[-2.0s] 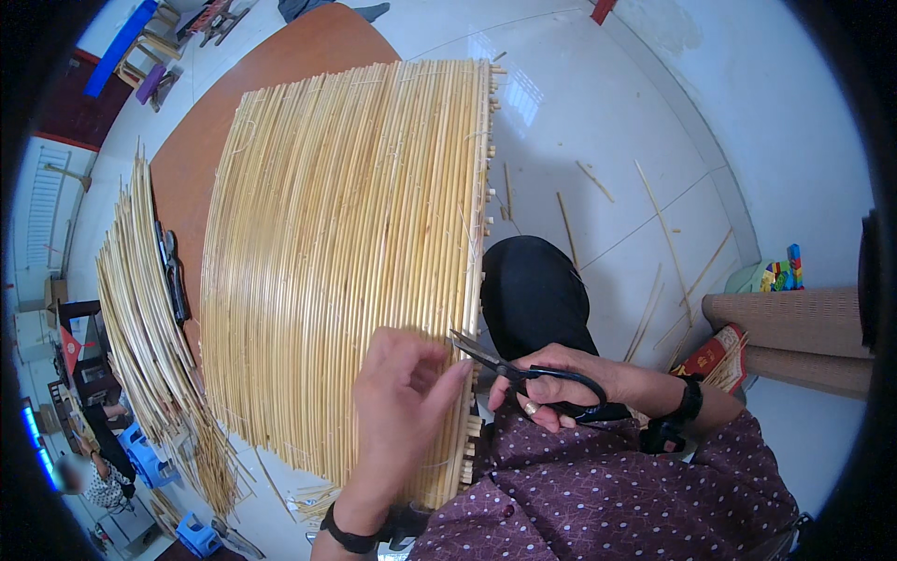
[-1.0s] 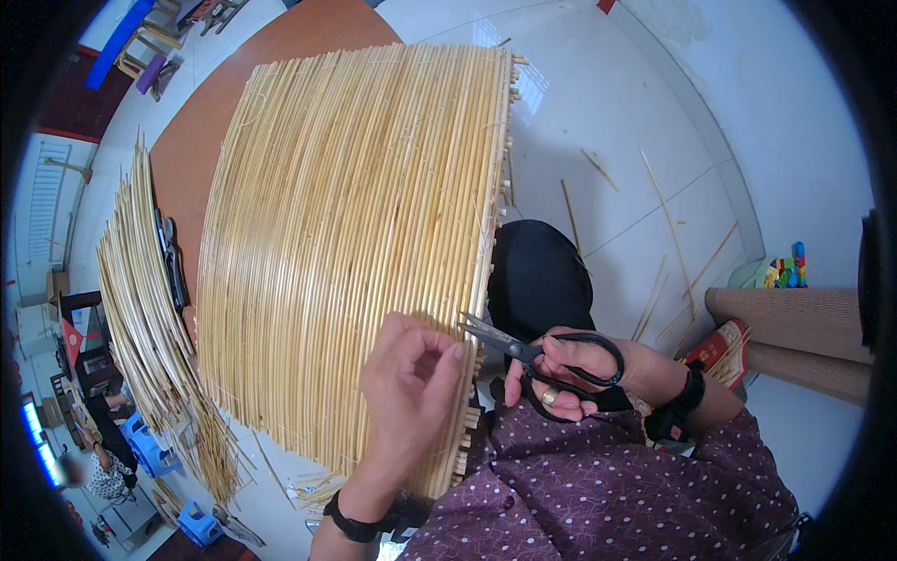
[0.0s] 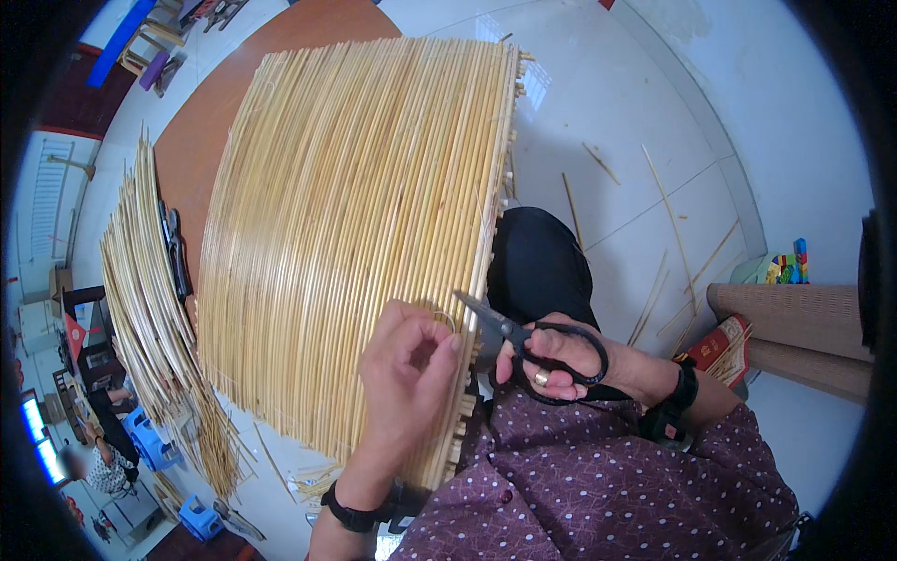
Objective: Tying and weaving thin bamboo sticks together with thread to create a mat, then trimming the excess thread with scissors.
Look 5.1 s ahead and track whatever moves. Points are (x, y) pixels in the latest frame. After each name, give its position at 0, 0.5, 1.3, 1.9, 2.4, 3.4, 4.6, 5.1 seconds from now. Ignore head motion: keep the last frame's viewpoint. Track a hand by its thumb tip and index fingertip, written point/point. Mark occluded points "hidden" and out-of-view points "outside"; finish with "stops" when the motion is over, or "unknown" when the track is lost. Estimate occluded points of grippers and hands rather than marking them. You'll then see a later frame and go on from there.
bamboo stick mat: (359, 236) (355, 249) (349, 250) (350, 255) (347, 265) (343, 273) (333, 271) (333, 271)
black scissors: (524, 339) (549, 364) (533, 374) (510, 371) (541, 369) (512, 413) (511, 348) (519, 360)
left hand: (452, 336)/(444, 340) (384, 317)/(381, 305) (425, 325)/(421, 313) (429, 328)/(424, 301) (400, 420)/(400, 406) (415, 407)/(408, 400) (328, 373)/(320, 343) (385, 392)/(374, 390)
right hand: (541, 324)/(506, 377) (583, 361)/(527, 398) (553, 340)/(507, 417) (525, 341)/(493, 411) (587, 350)/(505, 398) (524, 399)/(504, 450) (489, 375)/(483, 363) (507, 394)/(496, 373)

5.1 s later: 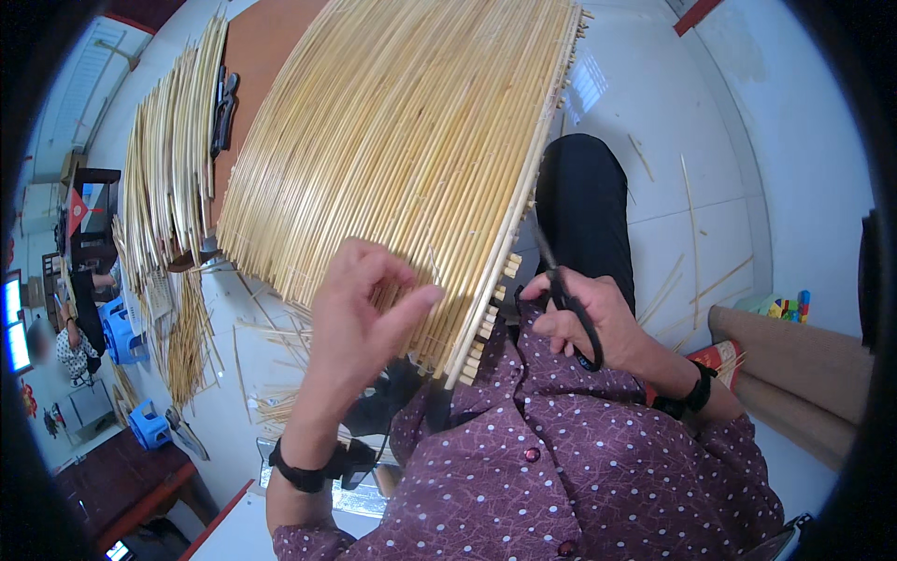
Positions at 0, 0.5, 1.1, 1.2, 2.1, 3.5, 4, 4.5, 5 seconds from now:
bamboo stick mat: (395, 149) (395, 151) (394, 160) (394, 160) (411, 128) (447, 127) (453, 115) (464, 109) (475, 106)
black scissors: (559, 288) (522, 338) (566, 296) (560, 300) (569, 178) (555, 248) (556, 252) (553, 251) (550, 272)
left hand: (416, 282)/(404, 278) (430, 286)/(421, 290) (254, 350)/(245, 336) (248, 354)/(240, 342) (314, 318)/(334, 311) (267, 276)/(276, 259) (428, 337)/(439, 266) (444, 290)/(468, 251) (431, 304)/(448, 267)
right hand: (541, 318)/(530, 298) (530, 298)/(511, 389) (587, 292)/(538, 343) (583, 295)/(538, 345) (547, 163)/(545, 161) (525, 237)/(508, 209) (521, 249)/(504, 217) (520, 251)/(501, 214) (517, 282)/(497, 249)

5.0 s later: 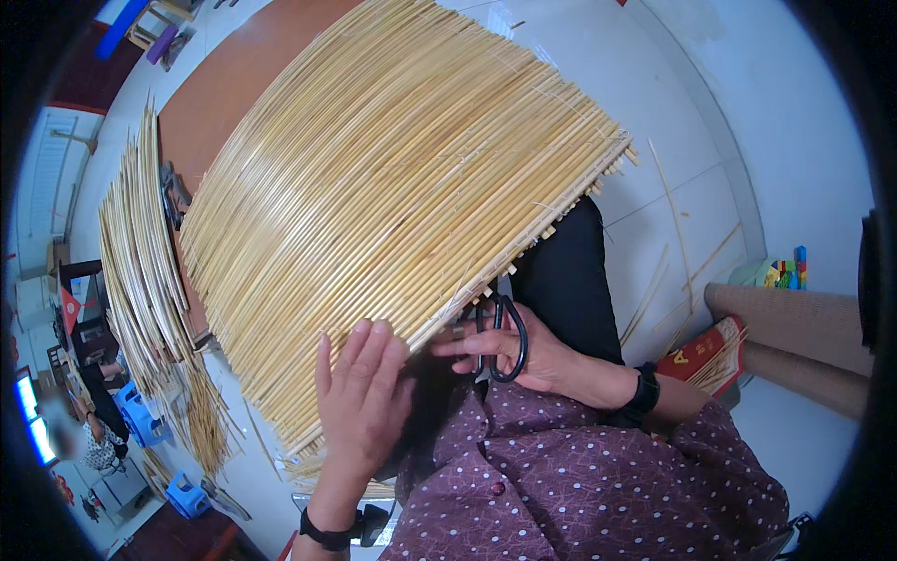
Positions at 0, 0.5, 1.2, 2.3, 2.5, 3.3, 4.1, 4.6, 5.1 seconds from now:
bamboo stick mat: (381, 189) (391, 177) (398, 177) (360, 228) (359, 229) (404, 206) (413, 198) (409, 197) (413, 190)
black scissors: (502, 320) (486, 329) (530, 344) (501, 302) (501, 297) (563, 349) (557, 345) (557, 342) (552, 339)
left hand: (395, 373)/(399, 342) (450, 283)/(440, 274) (444, 321)/(438, 315) (407, 340)/(416, 305) (406, 343)/(416, 307) (403, 334)/(401, 305) (395, 340)/(378, 310) (412, 327)/(393, 290) (393, 320)/(387, 289)
right hand: (468, 339)/(448, 306) (469, 350)/(456, 330) (527, 354)/(500, 366) (522, 328)/(501, 276) (522, 317)/(499, 264) (547, 391)/(542, 331) (547, 381)/(539, 338) (543, 379)/(537, 336) (546, 372)/(535, 338)

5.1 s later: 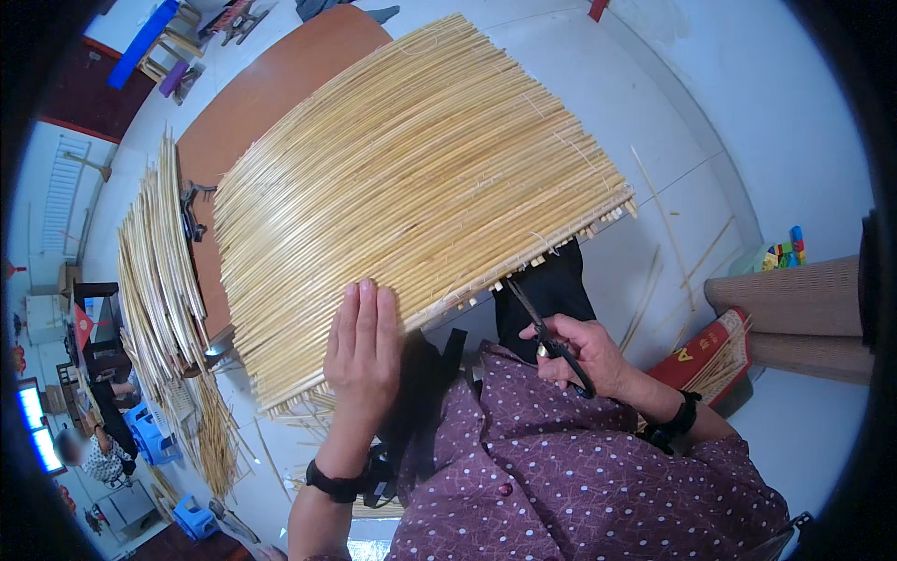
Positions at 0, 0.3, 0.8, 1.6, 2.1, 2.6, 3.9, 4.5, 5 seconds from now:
bamboo stick mat: (401, 196) (386, 171) (101, 106) (362, 204) (363, 225) (355, 232) (345, 238) (346, 240) (370, 232)
black scissors: (544, 334) (545, 336) (550, 326) (498, 359) (451, 334) (427, 330) (367, 290) (437, 185) (674, 211)
left hand: (389, 320)/(382, 288) (328, 298)/(324, 269) unknown
right hand: (539, 367)/(527, 334) (532, 366)/(524, 330) (537, 349)/(527, 318) (510, 381)/(493, 315) (474, 371)/(464, 315) (468, 353)/(443, 308) (412, 263)/(381, 269) (484, 190)/(446, 154) (676, 217)/(674, 201)

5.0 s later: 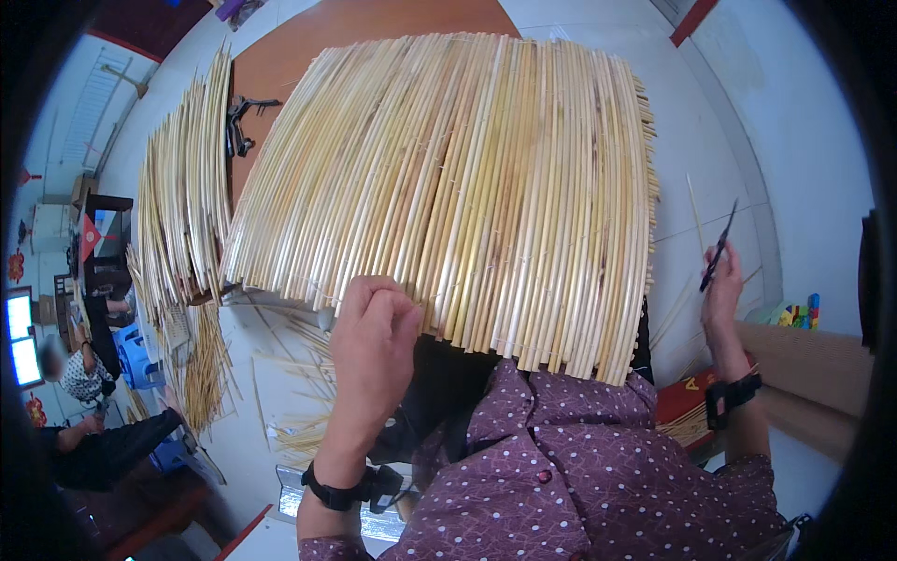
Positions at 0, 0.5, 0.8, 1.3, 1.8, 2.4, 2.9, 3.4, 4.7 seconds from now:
bamboo stick mat: (455, 185) (492, 176) (496, 163) (495, 158) (455, 162) (463, 148) (473, 148) (470, 154) (448, 147)
black scissors: (720, 245) (619, 329) (604, 331) (604, 335) hidden hidden hidden hidden hidden
left hand: (416, 309)/(404, 304) (408, 274)/(398, 275) (412, 258)/(404, 258) (403, 241)/(398, 244) (416, 213)/(405, 216) (411, 214)/(402, 216) (408, 212)/(400, 216) (408, 209)/(400, 210) (305, 225)/(324, 243)
right hand: (719, 251)/(720, 236) (618, 337)/(621, 326) (604, 345)/(610, 327) (615, 318)/(617, 309) (599, 357)/(602, 338) (630, 335)/(631, 326) (635, 317)/(636, 311) (577, 449)/(546, 412) (622, 282)/(609, 281)

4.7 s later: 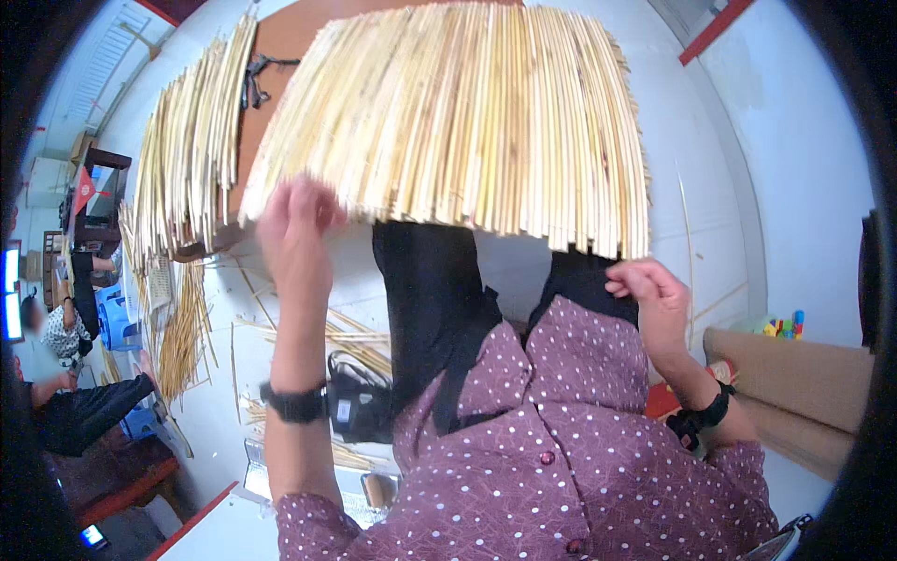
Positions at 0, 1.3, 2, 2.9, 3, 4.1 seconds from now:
bamboo stick mat: (462, 115) (415, 106) (422, 127) (427, 135) (423, 142) (425, 113)
left hand: (306, 170)/(322, 194) (320, 224)/(335, 219) (379, 366)/(383, 364) (403, 357)/(413, 336) (406, 358)/(409, 330) (238, 210)/(255, 203)
right hand: (630, 268)/(616, 267) (651, 148)/(635, 152) (674, 199)/(658, 195) (680, 194)/(669, 188) (682, 193)/(669, 187) (581, 102)/(569, 109)

